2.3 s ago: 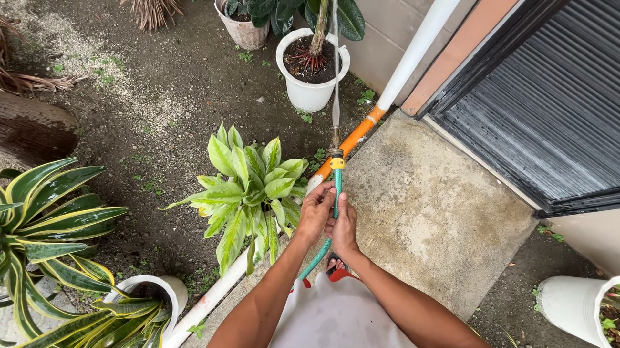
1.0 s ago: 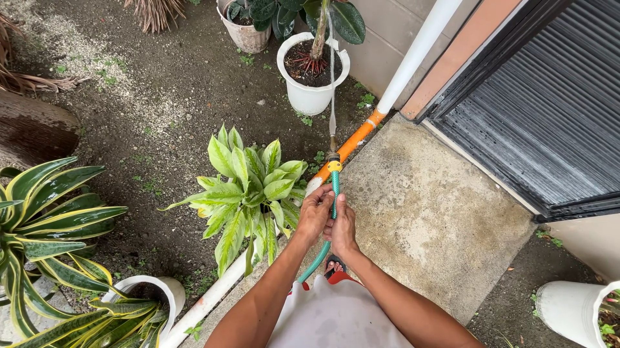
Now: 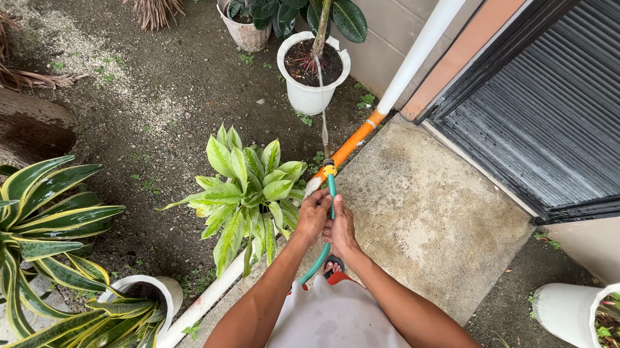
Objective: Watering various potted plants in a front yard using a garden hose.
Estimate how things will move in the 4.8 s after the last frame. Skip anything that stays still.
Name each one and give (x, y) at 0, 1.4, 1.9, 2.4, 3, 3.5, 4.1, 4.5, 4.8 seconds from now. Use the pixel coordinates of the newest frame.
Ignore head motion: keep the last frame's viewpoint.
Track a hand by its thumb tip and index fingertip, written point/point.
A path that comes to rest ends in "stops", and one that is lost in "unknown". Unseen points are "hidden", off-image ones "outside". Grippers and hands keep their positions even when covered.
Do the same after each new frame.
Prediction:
left hand: (330, 196)/(332, 192) (333, 198)/(336, 192) (333, 197)/(333, 190) (332, 196)/(333, 189) (332, 195)/(333, 188) (331, 194)/(333, 187) (332, 194)/(332, 187) (328, 195)/(328, 187) (323, 194)/(322, 185)
right hand: (341, 195)/(332, 212) (344, 197)/(333, 212) (343, 195)/(330, 209) (342, 193)/(330, 210) (342, 193)/(328, 208) (342, 192)/(329, 209) (342, 193)/(330, 209) (340, 193)/(322, 204) (335, 192)/(314, 198)

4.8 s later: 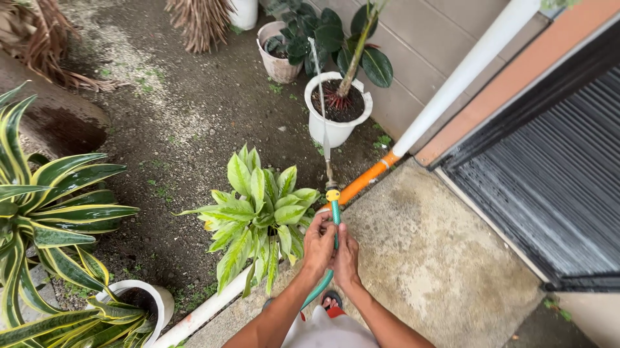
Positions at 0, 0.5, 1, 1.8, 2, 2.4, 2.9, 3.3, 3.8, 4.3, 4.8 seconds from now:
green garden hose with yellow nozzle: (336, 215) (334, 217) (332, 217) (335, 212) (331, 207) (321, 167) (306, 144) (298, 159) (291, 163) stops
left hand: (333, 225)/(333, 216) (332, 228)/(332, 220) (331, 228)/(330, 219) (314, 241)/(323, 237) (316, 269)/(322, 272) (311, 239)/(312, 245) (288, 203)/(290, 207) (287, 143)/(299, 148) stops
right hand: (345, 226)/(323, 228) (343, 228)/(322, 230) (341, 226)/(320, 232) (344, 219)/(326, 229) (340, 213)/(323, 223) (329, 169)/(312, 178) (314, 150)/(295, 158) (305, 166)/(293, 174) (300, 166)/(287, 182) stops

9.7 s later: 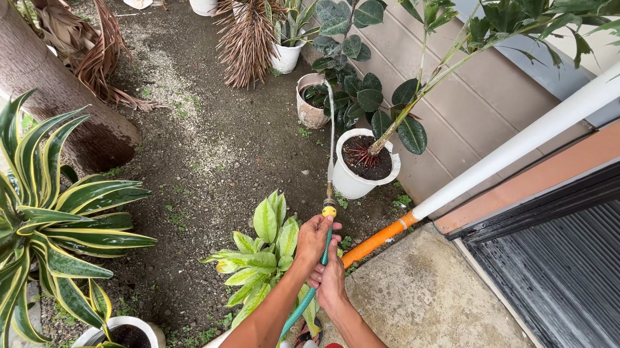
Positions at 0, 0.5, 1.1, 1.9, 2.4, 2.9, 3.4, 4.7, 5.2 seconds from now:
green garden hose with yellow nozzle: (328, 237) (329, 237) (328, 237) (322, 234) (312, 227) (317, 218) stops
left hand: (330, 216)/(333, 220) (330, 216)/(334, 220) (329, 216)/(333, 220) (321, 212)/(327, 215) (311, 212)/(316, 215) (318, 214)/(322, 216) stops
right hand: (336, 242)/(320, 255) (336, 241)/(321, 254) (337, 242)/(321, 253) (332, 239)/(319, 239) (345, 195)/(332, 193) (317, 184)/(312, 186) (320, 183)/(313, 187) (318, 183)/(313, 187) (323, 193)/(316, 195)

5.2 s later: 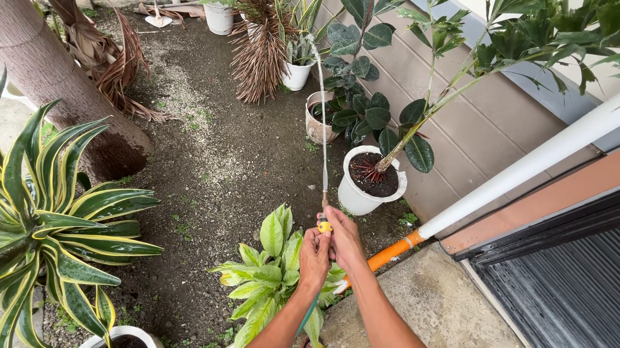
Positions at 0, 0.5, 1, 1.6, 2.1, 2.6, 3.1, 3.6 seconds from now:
green garden hose with yellow nozzle: (324, 234) (323, 232) (324, 233) (324, 233) (322, 229) (320, 228) (317, 246) (324, 226)
left hand: (328, 232)/(329, 234) (328, 231)/(327, 231) (328, 231)/(327, 230) (329, 231)/(328, 229) (328, 227)/(326, 227) (320, 216)/(320, 216) (322, 227)/(316, 220) (280, 281)/(296, 288)
right hand: (330, 208)/(323, 210) (328, 219)/(324, 212) (328, 219)/(324, 211) (329, 218)/(325, 211) (329, 215)/(323, 210) (331, 235)/(314, 232) (326, 240)/(310, 251) (331, 221)/(316, 240)

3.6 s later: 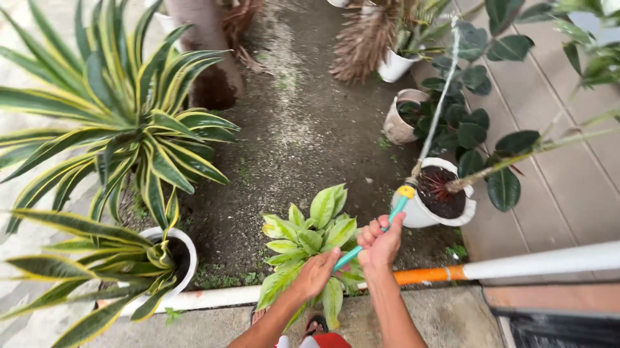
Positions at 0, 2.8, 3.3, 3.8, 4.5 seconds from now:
green garden hose with yellow nozzle: (394, 216) outside outside outside outside
right hand: (403, 213)/(382, 226) outside outside outside outside

